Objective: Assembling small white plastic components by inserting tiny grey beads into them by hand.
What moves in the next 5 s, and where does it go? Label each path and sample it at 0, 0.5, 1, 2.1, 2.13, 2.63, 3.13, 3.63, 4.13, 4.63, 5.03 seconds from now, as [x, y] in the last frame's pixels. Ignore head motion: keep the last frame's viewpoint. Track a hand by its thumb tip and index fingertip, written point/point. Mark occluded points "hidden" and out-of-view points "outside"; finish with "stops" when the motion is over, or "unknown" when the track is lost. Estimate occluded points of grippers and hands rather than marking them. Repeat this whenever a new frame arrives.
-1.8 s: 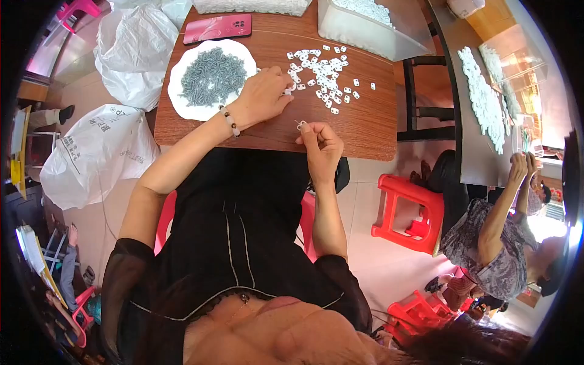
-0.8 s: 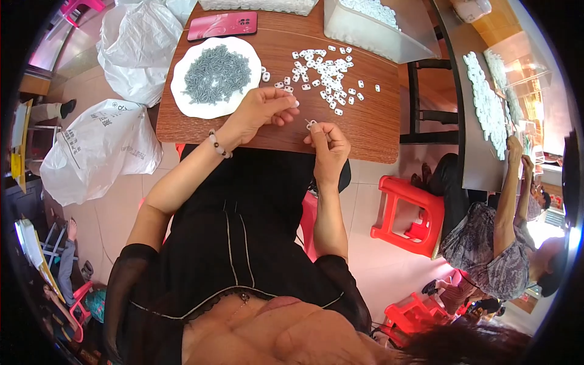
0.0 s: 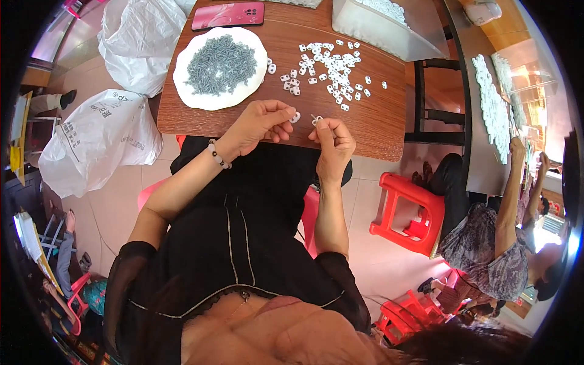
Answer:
white plastic two-hole shell: [295, 117] [293, 113] [292, 119] [291, 121] [291, 121] [291, 125] [290, 137] [290, 140] [289, 146] [286, 149] [290, 144]
white plastic insert with grey spring: [318, 120] [314, 121] [306, 127] [300, 129] [300, 129] [296, 130] [294, 142] [293, 145] [292, 150] hidden hidden
left hand: [292, 111]/[293, 118] [291, 113]/[294, 109] [286, 117]/[293, 115] [284, 119]/[290, 119] [284, 119]/[290, 119] [285, 124]/[291, 123] [282, 133]/[288, 137] [283, 136]/[288, 145] [284, 145]/[288, 151] stops
right hand: [322, 122]/[317, 125] [318, 124]/[314, 125] [311, 128]/[307, 130] [304, 130]/[304, 132] [304, 130]/[304, 132] [296, 132]/[299, 132] [289, 147]/[287, 123] [288, 151]/[287, 131] [286, 154]/[277, 133] [283, 156]/[275, 136] [283, 151]/[277, 134]

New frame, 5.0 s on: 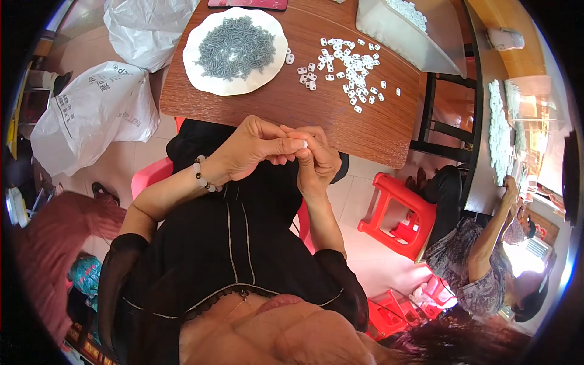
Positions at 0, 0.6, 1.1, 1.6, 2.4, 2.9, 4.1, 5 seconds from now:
white plastic two-hole shell: [304, 143] [318, 125] [322, 118] [320, 117] [321, 126] [321, 123] [329, 111] hidden
left hand: [297, 144]/[300, 150] [310, 118]/[315, 130] [314, 114]/[319, 123] [313, 112]/[314, 125] [315, 124]/[319, 125] [314, 120]/[317, 123] [301, 110]/[302, 120] [298, 115]/[297, 125]
right hand: [296, 149]/[291, 131] [323, 133]/[312, 106] [325, 123]/[319, 100] [323, 123]/[318, 100] [321, 131]/[313, 113] [322, 130]/[317, 104] [331, 115]/[323, 98] [407, 29]/[402, 29]

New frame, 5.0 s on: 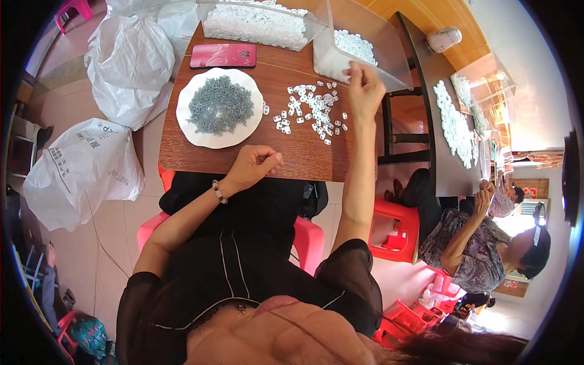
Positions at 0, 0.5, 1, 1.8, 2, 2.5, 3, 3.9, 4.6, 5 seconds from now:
white plastic two-hole shell: hidden [302, 99] [299, 120] [287, 153] [285, 155] [274, 147] [275, 141] stops
white plastic two-hole insert: hidden hidden hidden hidden hidden hidden hidden hidden [275, 123] [238, 116]
left hand: [280, 157]/[280, 165] [280, 158]/[280, 167] [280, 157]/[281, 165] [280, 153]/[282, 151] [281, 157]/[282, 154] [271, 159]/[272, 145] [239, 129]/[238, 118] [239, 111]/[236, 108] [234, 101]/[237, 105] [234, 109]/[237, 106]
right hand: [356, 65]/[352, 66] [305, 100]/[306, 93] [303, 120]/[305, 116] [293, 150]/[288, 146] [289, 151]/[287, 151] [278, 143]/[284, 143] [287, 132]/[296, 129] [295, 127]/[298, 128] [278, 125]/[277, 123] [243, 118]/[239, 117]

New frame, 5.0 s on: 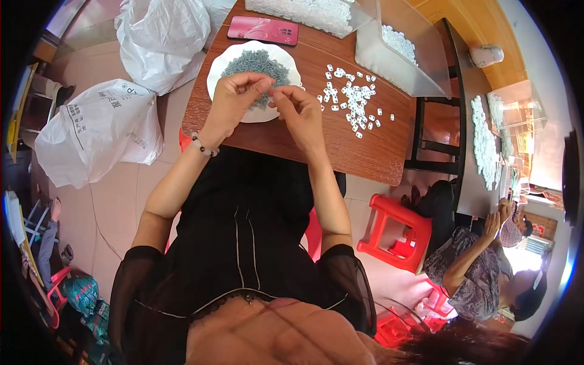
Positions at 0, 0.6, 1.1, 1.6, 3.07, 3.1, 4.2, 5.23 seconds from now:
white plastic two-hole insert: [272, 92] hidden hidden hidden [318, 139] [318, 139] [312, 145] [307, 144]
tiny grey spring: [272, 84] hidden hidden hidden hidden hidden [308, 142] [305, 142]
left hand: [269, 84]/[273, 82] [266, 85]/[265, 86] [259, 77]/[260, 84] [283, 110]/[285, 104] [304, 134]/[304, 135] [304, 134]/[305, 135] [305, 141]/[305, 142] [303, 142]/[302, 142]
right hand: [277, 95]/[273, 93] [271, 92]/[269, 92] [268, 94]/[270, 93] [289, 113]/[289, 110] [320, 142]/[319, 136] [320, 141]/[319, 136] [315, 146]/[313, 146] [312, 144]/[309, 147]

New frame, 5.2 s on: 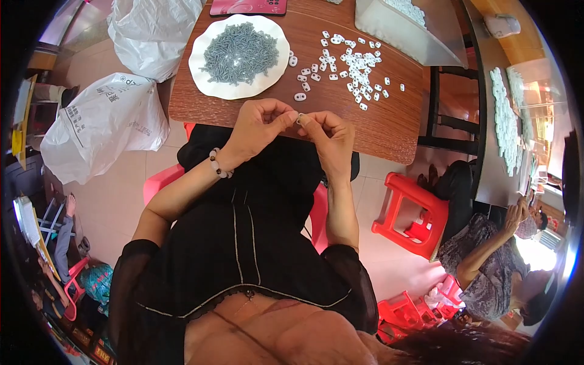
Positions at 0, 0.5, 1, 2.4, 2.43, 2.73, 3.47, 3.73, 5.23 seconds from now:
white plastic two-hole shell: [300, 97] [300, 97] [300, 97] [300, 97] [300, 97] [300, 97] [305, 109] [308, 110] [310, 113]
white plastic two-hole insert: [300, 119] [298, 117] [300, 116] [303, 115] [303, 115] [329, 109] [323, 107] [315, 108] [332, 99]
tiny grey spring: [297, 116] [296, 115] [296, 112] [298, 112] [298, 112] [325, 105] [318, 102] [309, 104] [329, 94]
left hand: [295, 117]/[295, 117] [293, 114]/[294, 116] [288, 110]/[291, 113] [286, 106]/[295, 113] [286, 107]/[295, 113] [295, 113]/[296, 102] [303, 112]/[303, 106] [301, 116]/[302, 112] [309, 117]/[307, 107]
right hand: [305, 118]/[302, 121] [302, 118]/[300, 120] [307, 117]/[303, 119] [309, 117]/[307, 121] [308, 117]/[306, 121] [334, 112]/[329, 113] [328, 108]/[324, 111] [319, 108]/[316, 112] [338, 101]/[332, 102]

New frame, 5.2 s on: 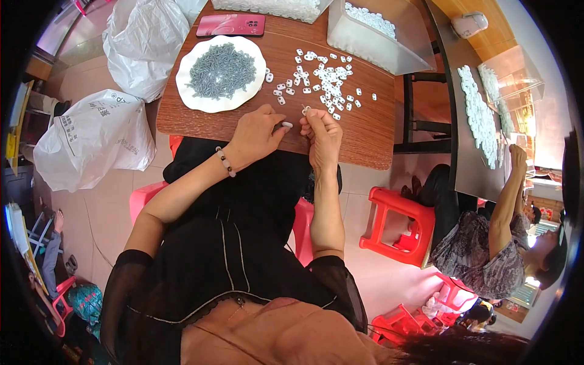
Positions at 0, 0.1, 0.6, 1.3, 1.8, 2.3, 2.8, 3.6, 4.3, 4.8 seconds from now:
white plastic two-hole shell: [287, 124] [286, 124] [290, 122] [282, 116] [282, 122] [275, 116] [276, 119] [277, 121] stops
white plastic two-hole insert: [307, 110] [306, 110] [306, 111] [303, 115] [302, 116] [297, 119] [287, 127] [287, 129] stops
tiny grey spring: [303, 106] [303, 105] [302, 106] [300, 110] [298, 111] [293, 115] [283, 124] [283, 126] hidden hidden
left hand: [286, 129]/[283, 119] [287, 127]/[285, 118] [289, 125]/[288, 125] [280, 118]/[282, 109] [279, 126]/[282, 119] [272, 117]/[277, 115] [268, 115]/[276, 120] [271, 119]/[276, 122] stops
right hand: [312, 112]/[306, 114] [312, 111]/[306, 114] [311, 112]/[306, 114] [309, 115]/[303, 116] [308, 116]/[301, 117] [302, 119]/[297, 122] [291, 126]/[289, 128] [290, 127]/[289, 130] stops

